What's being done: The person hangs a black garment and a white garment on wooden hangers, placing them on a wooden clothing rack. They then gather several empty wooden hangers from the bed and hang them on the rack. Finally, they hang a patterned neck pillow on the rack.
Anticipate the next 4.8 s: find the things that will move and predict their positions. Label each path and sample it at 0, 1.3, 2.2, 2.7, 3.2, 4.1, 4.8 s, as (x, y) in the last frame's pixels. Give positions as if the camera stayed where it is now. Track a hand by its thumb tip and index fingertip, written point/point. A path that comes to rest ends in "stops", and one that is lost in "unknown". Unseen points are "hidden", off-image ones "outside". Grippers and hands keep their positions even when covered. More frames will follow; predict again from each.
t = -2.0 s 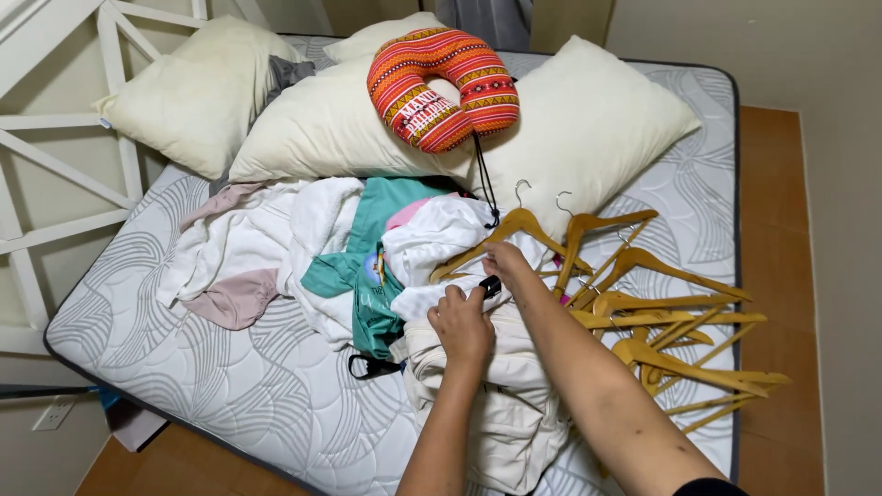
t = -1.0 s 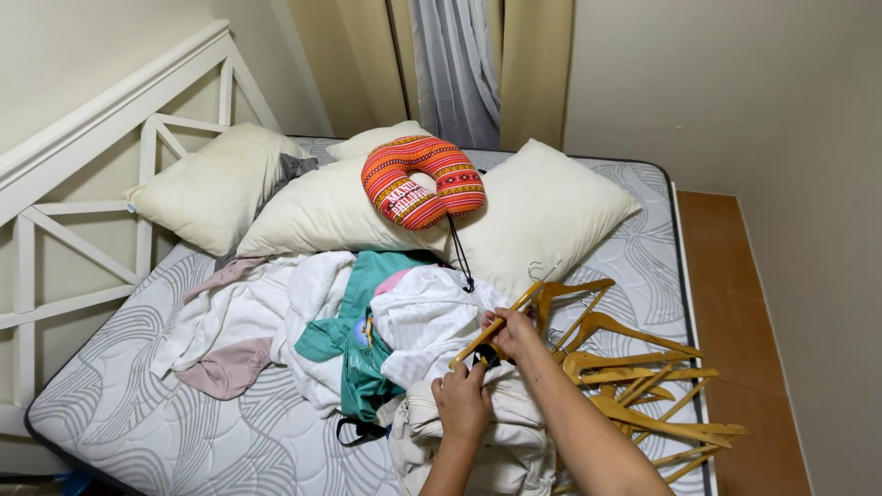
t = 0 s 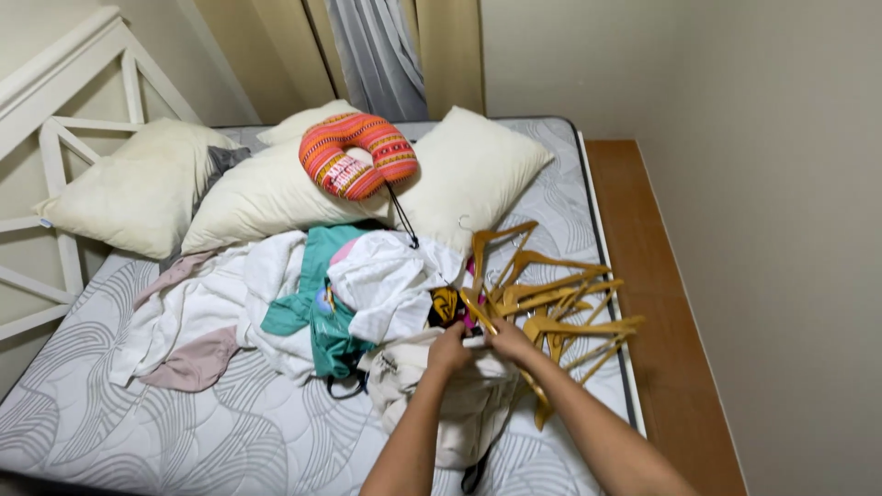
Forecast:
white Nike backpack: (448, 397) (461, 382) (459, 389) (460, 405) (469, 417) (454, 414) (455, 399)
wooden hanger: (496, 338) (500, 277) (491, 328) (479, 309) (478, 281) (485, 296) (471, 313)
left hand: (468, 347)/(466, 336) (477, 274)/(465, 237) (442, 257)/(426, 223) (471, 264)/(465, 237) (465, 333)/(463, 315) (456, 376)/(465, 358) (447, 291)/(449, 283)
right hand: (486, 338)/(486, 330) (493, 312)/(493, 299) (494, 356)/(499, 374) (480, 333)/(478, 342) (470, 296)/(467, 303) (488, 286)/(477, 307) (482, 309)/(473, 334)

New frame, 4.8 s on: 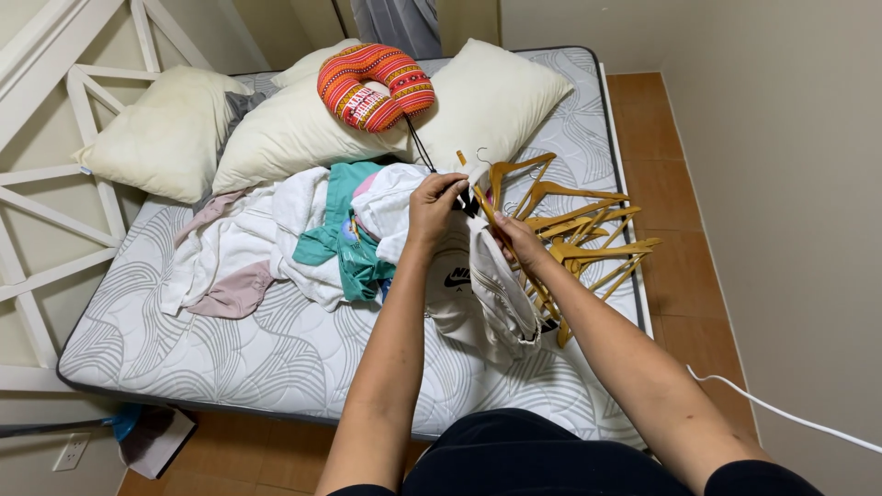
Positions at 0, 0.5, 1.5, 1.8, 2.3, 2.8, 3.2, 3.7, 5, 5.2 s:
white Nike backpack: (478, 292) (479, 290) (461, 271) (462, 266) (449, 267) (460, 263) (456, 249) (458, 281) (447, 283) (444, 286)
wooden hanger: (489, 214) (487, 205) (483, 174) (475, 172) (491, 162) (506, 164) (496, 155) (498, 194) (423, 197) (423, 204)
left hand: (465, 186)/(467, 179) (465, 184)/(466, 184) (498, 230)/(501, 219) (474, 227)/(493, 218) (477, 220)/(472, 215) (490, 232)/(494, 240) (497, 227)/(498, 232) (502, 242)/(482, 239) (390, 162)/(392, 150) (407, 163)/(405, 151)
right hand: (499, 208)/(492, 234) (498, 220)/(491, 239) (480, 191)/(480, 211) (475, 196)/(476, 215) (480, 179)/(483, 198) (497, 174)/(488, 172) (485, 166)/(477, 167) (480, 185)/(473, 203) (476, 224)/(460, 199) (460, 212)/(429, 186)

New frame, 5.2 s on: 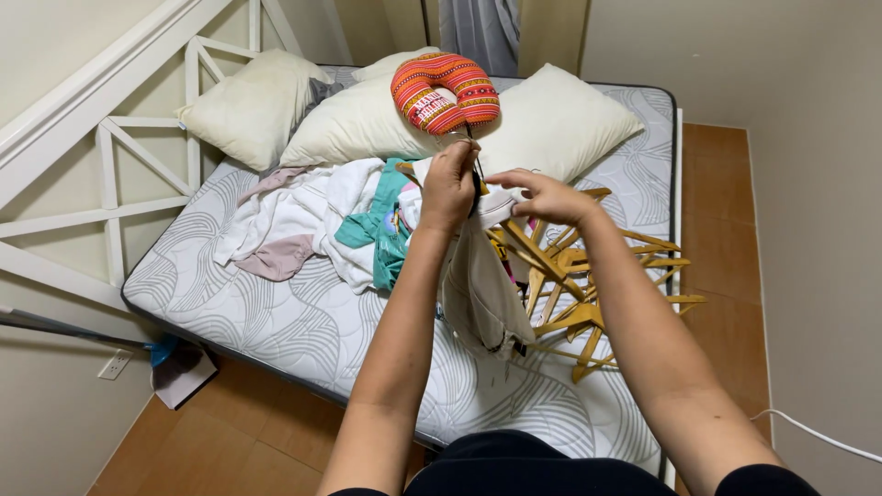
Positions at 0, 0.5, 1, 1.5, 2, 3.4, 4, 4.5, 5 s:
white Nike backpack: (482, 282) (480, 275) (455, 260) (441, 268) (453, 289) (334, 327) (186, 455) outside outside
wooden hanger: (480, 200) (455, 179) (404, 159) (407, 173) (423, 209) (255, 246) (53, 389) outside outside
left hand: (472, 159)/(474, 147) (446, 132)/(445, 120) (386, 184)/(390, 189) (355, 191)/(315, 181) (426, 215)/(420, 201) (271, 276)/(195, 286) (71, 422)/(9, 428) outside outside
right hand: (512, 216)/(487, 186) (496, 213)/(495, 191) (467, 200)/(460, 185) (484, 195)/(470, 182) (484, 213)/(473, 204) (335, 255)/(331, 239) (156, 382)/(151, 365) (15, 486)/(16, 467) outside

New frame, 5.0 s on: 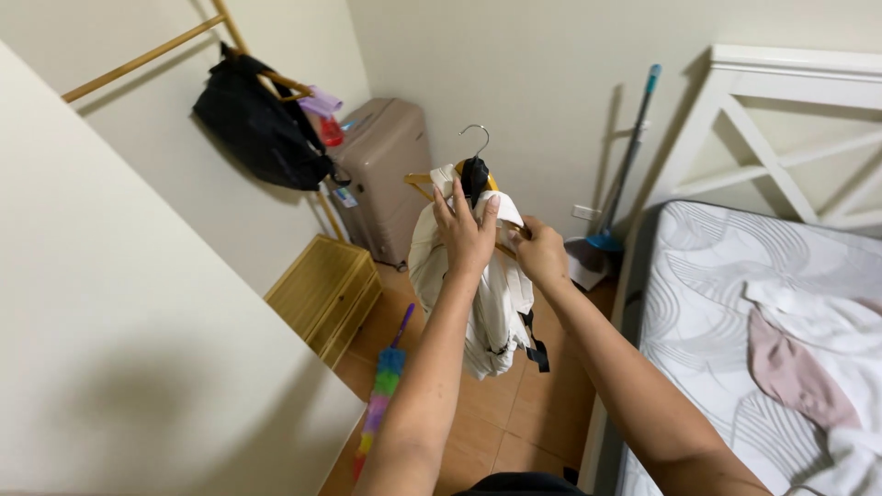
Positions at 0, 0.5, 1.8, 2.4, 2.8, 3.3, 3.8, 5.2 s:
white Nike backpack: (480, 289) (413, 242) (282, 152) (265, 147) (249, 133) (259, 150) (255, 139) (243, 136)
wooden hanger: (473, 182) (386, 149) (247, 74) (231, 68) (225, 62) (229, 78) (226, 75) (214, 67)
left hand: (497, 201)/(453, 179) (412, 158)/(366, 148) (263, 72)/(219, 81) (245, 68)/(205, 72) (226, 50)/(195, 60) (225, 66)/(203, 77) (231, 67)/(197, 77) (240, 77)/(201, 82)
right hand: (511, 232)/(516, 219) (426, 186)/(426, 178) (275, 101)/(268, 91) (253, 96)/(251, 84) (245, 81)/(232, 67) (250, 94)/(239, 83) (252, 96)/(241, 81) (238, 64)/(242, 71)

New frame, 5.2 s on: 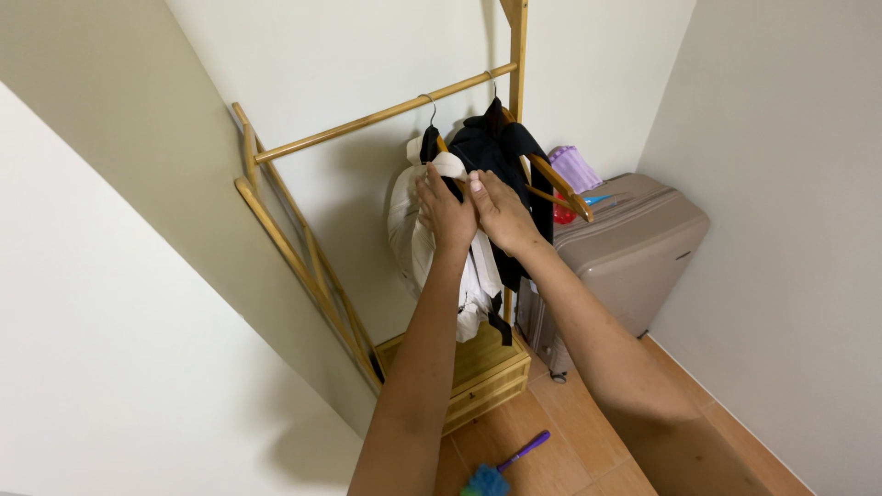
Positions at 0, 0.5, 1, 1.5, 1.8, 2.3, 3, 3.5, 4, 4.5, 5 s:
white Nike backpack: (438, 248) (419, 250) (419, 250) (419, 250) (419, 250) (419, 250) (419, 250) hidden hidden hidden hidden
wooden hanger: (446, 158) (438, 177) (438, 177) (438, 177) (438, 177) (438, 177) hidden hidden hidden hidden hidden
left hand: (475, 177)/(425, 164) (489, 206)/(441, 191) (501, 251)/(451, 230) (530, 261)/(487, 232) (539, 310)/(511, 265) outside/(627, 412) unknown
right hand: (474, 179)/(481, 172) (486, 223)/(491, 198) (497, 267)/(501, 236) (517, 279)/(534, 249) (536, 322)/(553, 286) outside/(745, 491) unknown

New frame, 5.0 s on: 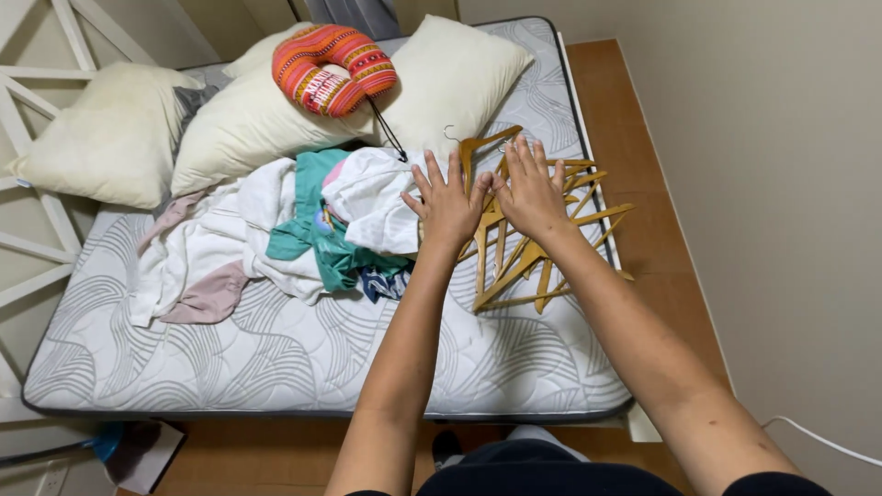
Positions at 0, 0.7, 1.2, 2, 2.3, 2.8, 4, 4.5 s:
bunch of wooden hangers: (531, 241) (531, 241) (557, 246) (549, 229) (536, 214) (521, 219) (529, 193) (535, 212)
left hand: (488, 176)/(452, 151) (547, 177)/(535, 161) (551, 249)/(545, 250) (538, 238)/(527, 245) (514, 222)/(494, 230) (509, 242)/(492, 232) (522, 215)/(505, 207) (532, 222)/(509, 197)
right hand: (491, 179)/(510, 146) (551, 177)/(551, 153) (572, 247)/(572, 229) (571, 230)/(558, 208) (560, 208)/(548, 189) (531, 211)/(522, 197) (543, 201)/(551, 178) (516, 192)/(519, 187)

